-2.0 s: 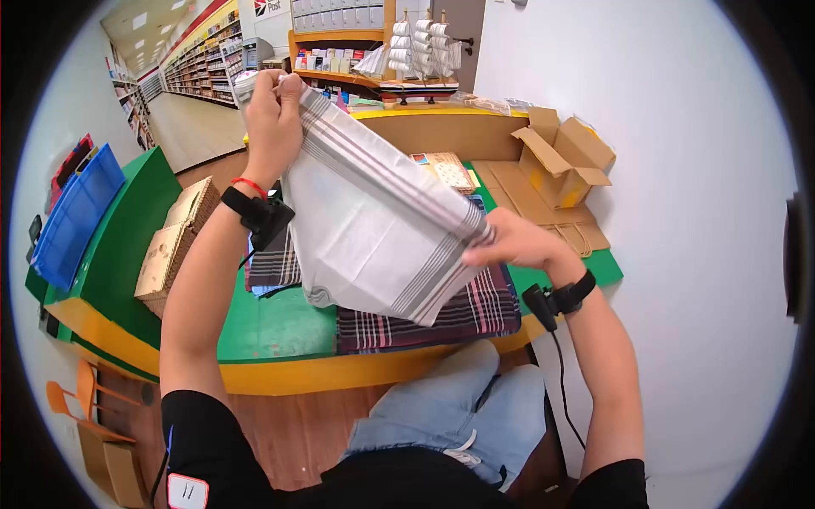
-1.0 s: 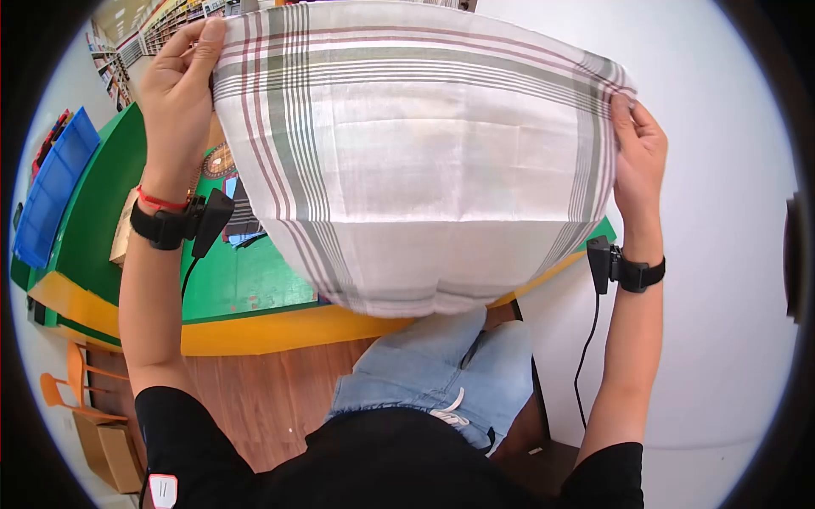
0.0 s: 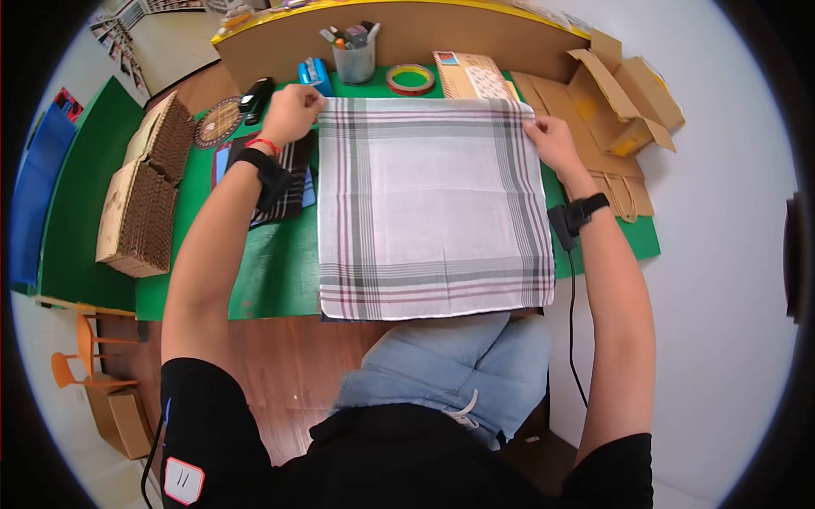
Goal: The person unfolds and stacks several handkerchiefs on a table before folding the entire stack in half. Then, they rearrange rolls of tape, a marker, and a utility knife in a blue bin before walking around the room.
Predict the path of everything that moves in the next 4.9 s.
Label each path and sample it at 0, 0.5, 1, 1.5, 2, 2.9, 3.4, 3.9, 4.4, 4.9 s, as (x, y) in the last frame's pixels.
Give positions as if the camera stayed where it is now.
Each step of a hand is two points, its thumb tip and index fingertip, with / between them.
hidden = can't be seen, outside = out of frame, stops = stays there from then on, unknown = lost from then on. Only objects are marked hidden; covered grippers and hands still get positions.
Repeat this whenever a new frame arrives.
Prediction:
white plaid handkerchief: (436, 204) (438, 205) (440, 199) (448, 219) stops
brown handkerchief with tan stripes: (288, 185) (288, 185) (288, 185) (288, 185) (288, 185) (260, 165) (284, 171) (296, 184) stops
left hand: (325, 102)/(320, 104) (328, 121)/(322, 117) (347, 113)/(343, 111) (395, 141)/(396, 93) (391, 286)/(432, 189) (286, 180)/(280, 182) (291, 178)/(284, 183) (314, 192)/(298, 189) (318, 229)/(306, 217) (316, 235)/(304, 221)
right hand: (522, 123)/(524, 132) (516, 136)/(524, 146) (522, 115)/(527, 127) (477, 131)/(494, 94) (447, 243)/(447, 176) (461, 277)/(437, 184) unknown

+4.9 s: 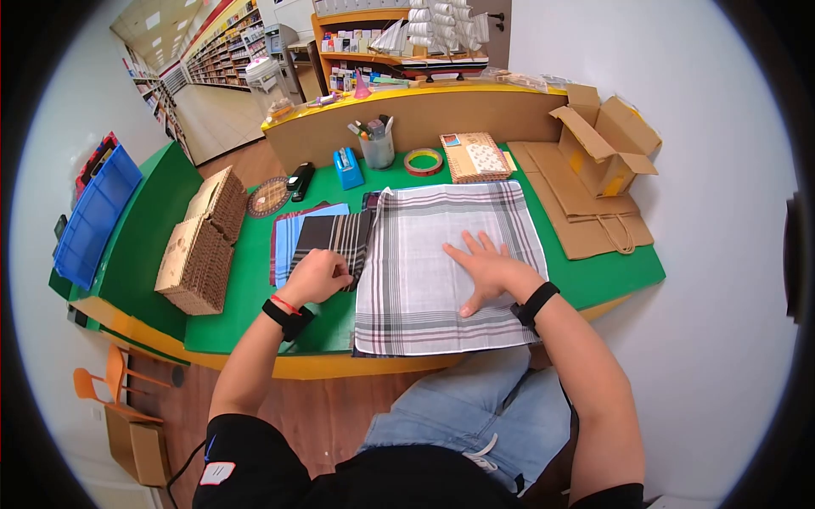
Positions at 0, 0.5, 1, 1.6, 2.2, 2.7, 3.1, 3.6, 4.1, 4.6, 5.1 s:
brown handkerchief with tan stripes: (332, 247) (323, 240) (323, 247) (331, 227) (415, 201) (373, 278) (383, 284) (457, 349) (450, 333) (451, 277) (448, 279)
left hand: (351, 289)/(341, 278) (314, 276)/(308, 272) (316, 271)/(319, 272) (276, 147)/(282, 144) (290, 103)/(288, 100) (378, 167)/(389, 175) (386, 189)/(395, 135) (456, 316)/(410, 280) (373, 317)/(391, 269) (363, 195)/(360, 212) (368, 210)/(359, 222)

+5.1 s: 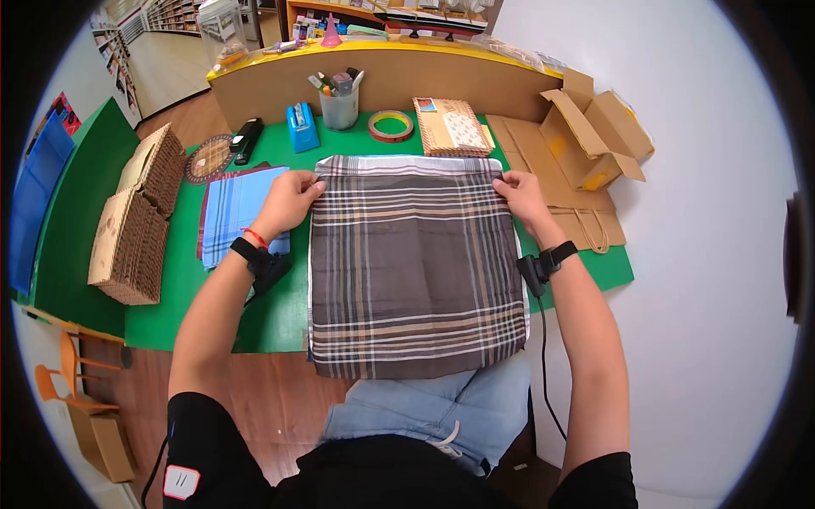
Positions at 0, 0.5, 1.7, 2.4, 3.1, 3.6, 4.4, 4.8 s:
light blue plaid handkerchief: (238, 214) (238, 214) (238, 214) (248, 212) (408, 197) (384, 153) (453, 189) (439, 201)
left hand: (324, 182)/(312, 195) (328, 167)/(319, 171) (406, 293)/(424, 195) (250, 240)/(246, 237) (420, 127)/(402, 124) (367, 112)/(350, 124) (386, 153)/(392, 152) (417, 205)/(408, 167)
right hand: (491, 182)/(493, 186) (491, 169)/(492, 176) (447, 305)/(444, 212) (456, 319)/(455, 226) (394, 251)/(404, 188) (542, 143)/(541, 136) (589, 194)/(588, 184) (542, 203)/(552, 167)

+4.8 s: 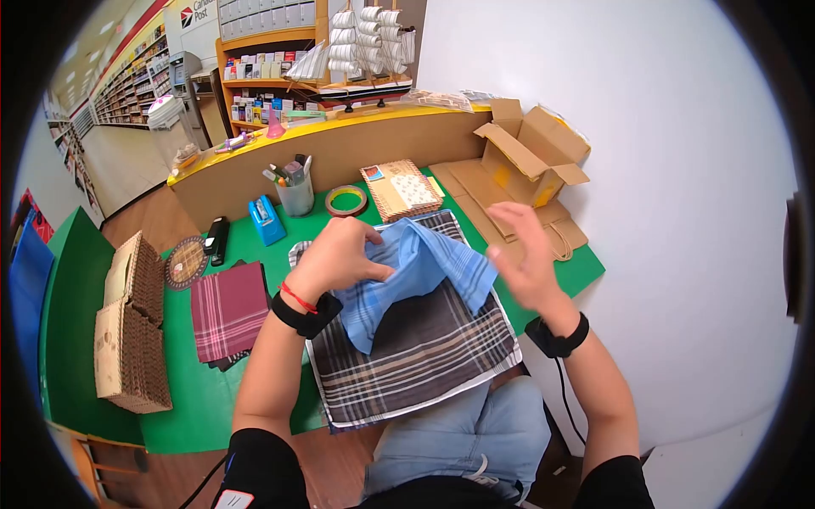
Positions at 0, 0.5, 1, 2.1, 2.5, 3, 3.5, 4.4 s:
light blue plaid handkerchief: (407, 267) (417, 265) (424, 292) (485, 308) (434, 337) (398, 313) (398, 320) (385, 327)
left hand: (390, 275)/(373, 242) (412, 273)/(400, 251) (406, 289)/(410, 281) (122, 299)/(134, 240) (162, 230)/(186, 204) (292, 243)/(290, 238) (300, 252)/(294, 249) (372, 381)/(372, 297)
right hand: (496, 245)/(497, 211) (446, 262)/(432, 230) (486, 269)/(485, 220) (672, 254)/(654, 232) (628, 218)/(606, 206) (457, 218)/(454, 223) (450, 239)/(457, 243) (440, 335)/(426, 268)

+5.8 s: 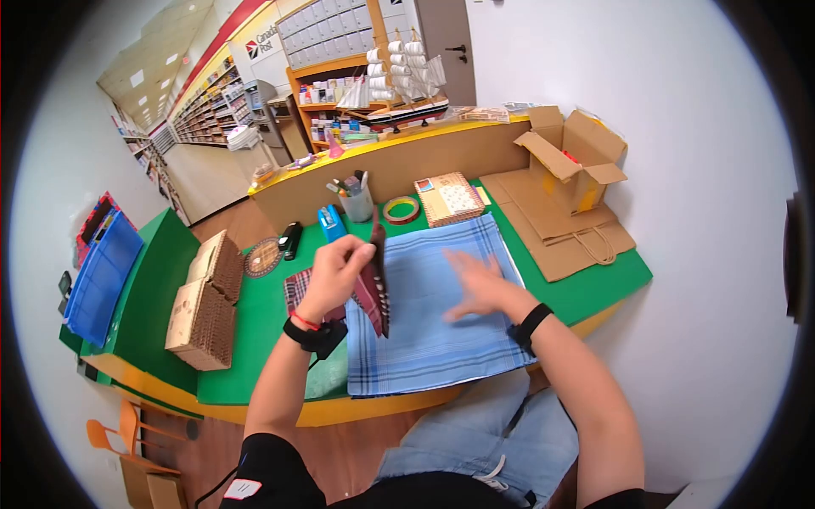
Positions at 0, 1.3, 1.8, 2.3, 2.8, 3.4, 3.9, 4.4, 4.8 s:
dark handkerchief with green and white stripes: (379, 280) (474, 277) (441, 289) (448, 292) (454, 293) (453, 296) (458, 289) (458, 279) (452, 265)
maroon handkerchief with pink stripes: (364, 290) (309, 307) stops
left hand: (370, 248)/(367, 258) (413, 296)/(409, 287) (395, 275)/(394, 267) (387, 263)/(391, 260) (395, 284)/(395, 271) (425, 286)/(420, 269) (432, 252)/(428, 245) (373, 265)/(370, 259) (278, 231)/(280, 226)
right hand: (447, 323)/(446, 252) (524, 258)/(525, 261) (478, 264)/(462, 241) (474, 277)/(464, 243) (471, 277)/(455, 249) (466, 279)/(465, 254) (471, 279)/(480, 254) (526, 269)/(546, 263) (581, 223)/(575, 235)

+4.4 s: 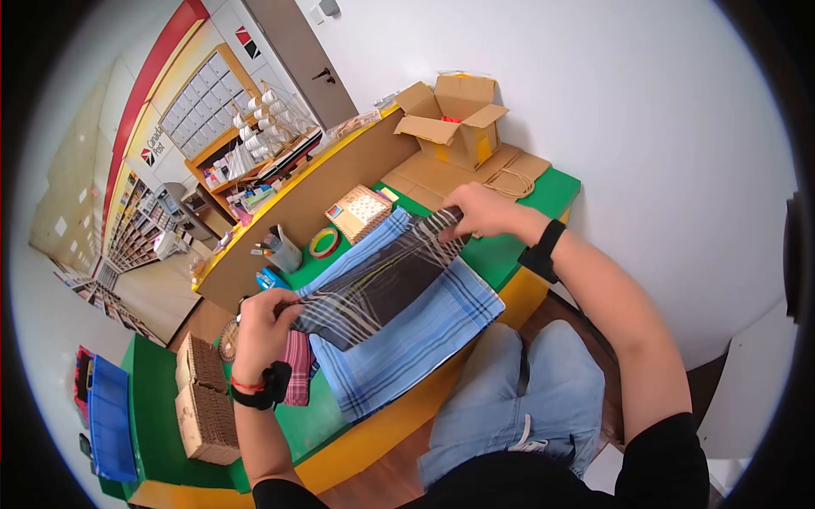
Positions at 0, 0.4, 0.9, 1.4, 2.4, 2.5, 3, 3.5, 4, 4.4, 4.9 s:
dark handkerchief with green and white stripes: (379, 282) (343, 272) (334, 299) (382, 314) (400, 323) (401, 322) (391, 316) stops
maroon handkerchief with pink stripes: (295, 369) (295, 369) (295, 369) (295, 369) (295, 369) (295, 369) (295, 369) (295, 369) (272, 364) (287, 364) (301, 337)
left hand: (298, 306)/(294, 302) (200, 313)/(202, 308) (159, 334)/(158, 318) (263, 286)/(262, 286) (298, 302)/(297, 309) (300, 303)/(295, 308) (368, 373)/(363, 296) (327, 337)/(300, 320) (301, 356)/(294, 363) (260, 323)/(258, 330) (269, 271)/(261, 279)
right hand: (437, 242)/(457, 227) (438, 176)/(445, 189) (415, 138)/(404, 137) (389, 190)/(391, 189) (393, 220)/(404, 219) (394, 222)/(405, 216) (437, 324)/(391, 270) (450, 322)/(400, 264) unknown

